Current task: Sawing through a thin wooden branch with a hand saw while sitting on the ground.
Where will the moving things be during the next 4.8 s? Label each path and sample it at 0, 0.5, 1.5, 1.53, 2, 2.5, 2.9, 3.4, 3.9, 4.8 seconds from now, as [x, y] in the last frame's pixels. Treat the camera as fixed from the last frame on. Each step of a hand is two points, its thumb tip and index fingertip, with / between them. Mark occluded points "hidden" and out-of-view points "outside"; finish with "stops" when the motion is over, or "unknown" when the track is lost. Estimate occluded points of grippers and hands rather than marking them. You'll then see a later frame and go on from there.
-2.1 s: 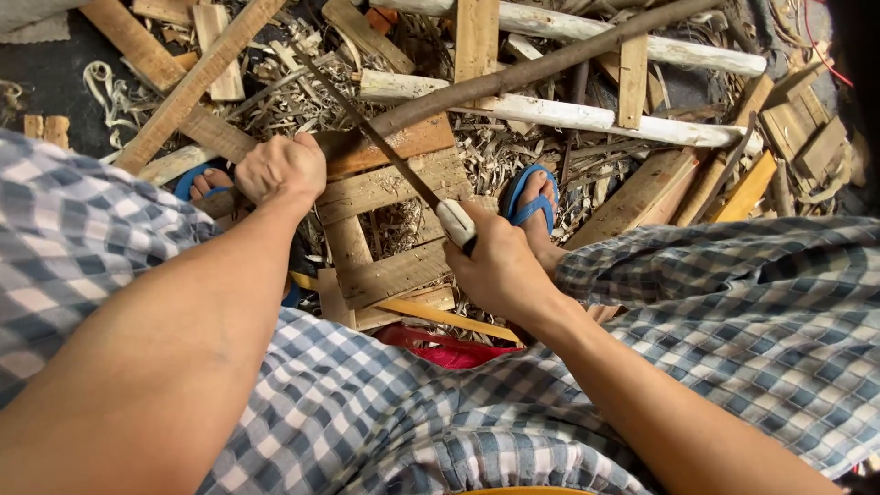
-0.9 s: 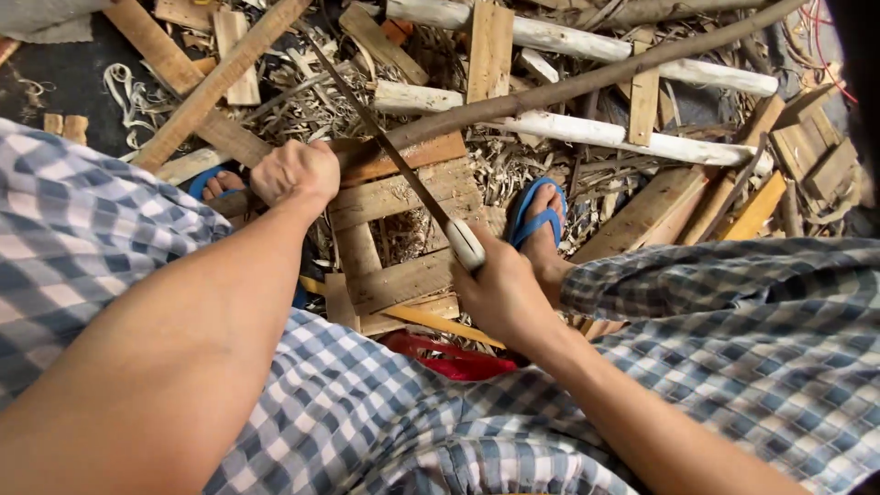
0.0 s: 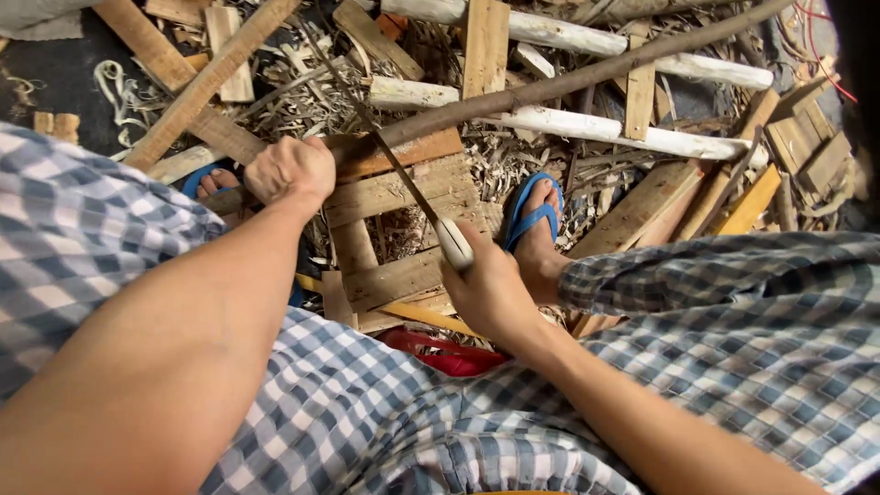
hand saw with white and black handle: [415, 191] [424, 204] [436, 211] [430, 204] [431, 208] [426, 200] [435, 218] [427, 206] [419, 186] [422, 187]
left hand: [307, 127]/[305, 162] [312, 138]/[307, 169] [314, 137]/[313, 170] [313, 135]/[311, 169] [307, 133]/[305, 166] [308, 144]/[310, 176] [307, 145]/[308, 178] [308, 147]/[308, 177] [311, 144]/[312, 175] [309, 136]/[309, 166]
right hand: [438, 259]/[433, 230] [439, 271]/[439, 246] [454, 278]/[452, 253] [448, 268]/[446, 245] [454, 273]/[450, 250] [446, 267]/[442, 245] [456, 284]/[452, 263] [448, 268]/[446, 248] [442, 254]/[442, 234] [445, 258]/[442, 235]

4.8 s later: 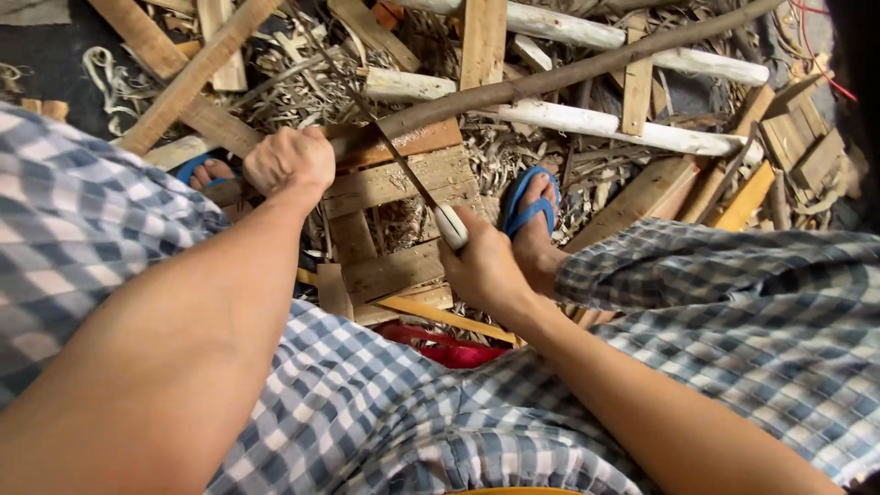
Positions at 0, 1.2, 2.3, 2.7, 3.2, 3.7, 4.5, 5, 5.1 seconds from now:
hand saw with white and black handle: [415, 180] [417, 189] [390, 140] [386, 120] [418, 162] [413, 167] [415, 176] [429, 210] [427, 208]
long thin brown branch: [503, 92] [494, 88] [494, 84] [483, 85] [473, 81] [477, 83] [462, 77] stops
left hand: [301, 128]/[300, 159] [301, 135]/[296, 151] [308, 124]/[301, 146] [298, 124]/[293, 149] [287, 104]/[280, 132] [313, 121]/[304, 133] [304, 113]/[291, 142] [304, 117]/[299, 149] [302, 117]/[301, 150]
right hand: [439, 251]/[436, 228] [438, 259]/[433, 232] [409, 199]/[412, 181] [405, 179]/[404, 152] [434, 231]/[436, 216] [430, 233]/[429, 212] [437, 254]/[435, 233] [443, 279]/[437, 250] [449, 277]/[443, 252]

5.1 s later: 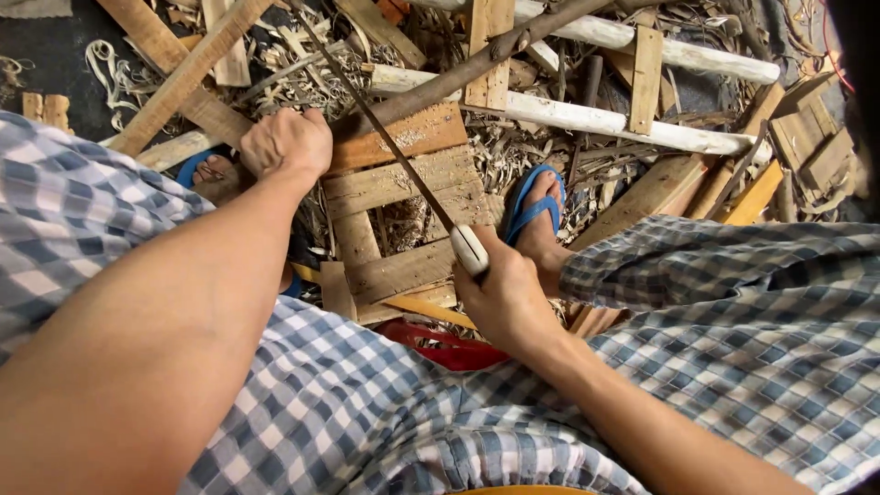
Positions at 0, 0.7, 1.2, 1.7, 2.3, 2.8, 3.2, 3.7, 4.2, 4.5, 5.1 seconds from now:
hand saw with white and black handle: [430, 199] [401, 150] [399, 148] [406, 165] [441, 214] [436, 213] [433, 205] [432, 207] [437, 217] [389, 130] [429, 191]
right hand: [452, 269]/[446, 243] [424, 226]/[419, 203] [425, 225]/[419, 199] [429, 240]/[424, 212] [457, 284]/[455, 249] [451, 283]/[448, 254] [443, 273]/[438, 236] [438, 274]/[437, 239] [444, 282]/[440, 246] [404, 204]/[400, 172] [441, 265]/[440, 238]

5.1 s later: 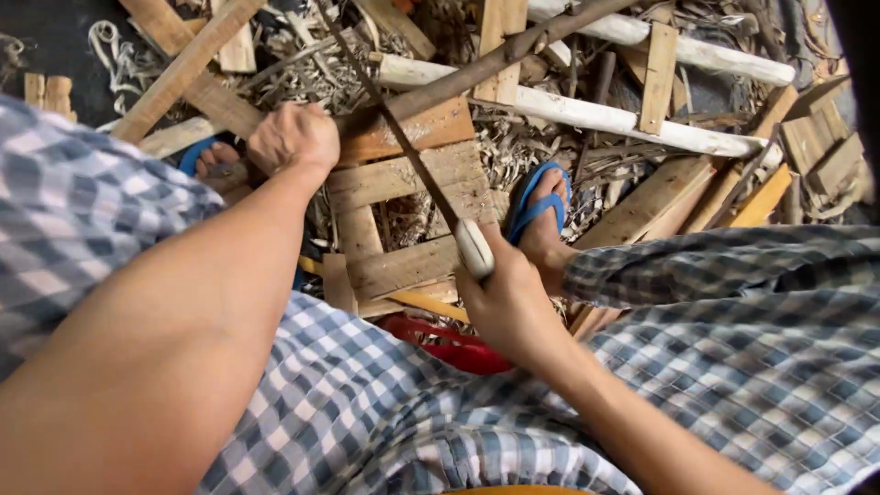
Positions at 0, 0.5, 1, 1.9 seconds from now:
hand saw with white and black handle: [436, 193] [442, 213] [444, 202] [446, 137]
right hand: [447, 265]/[446, 238] [459, 282]/[455, 246] [460, 272]/[456, 231] [469, 220]/[469, 206]

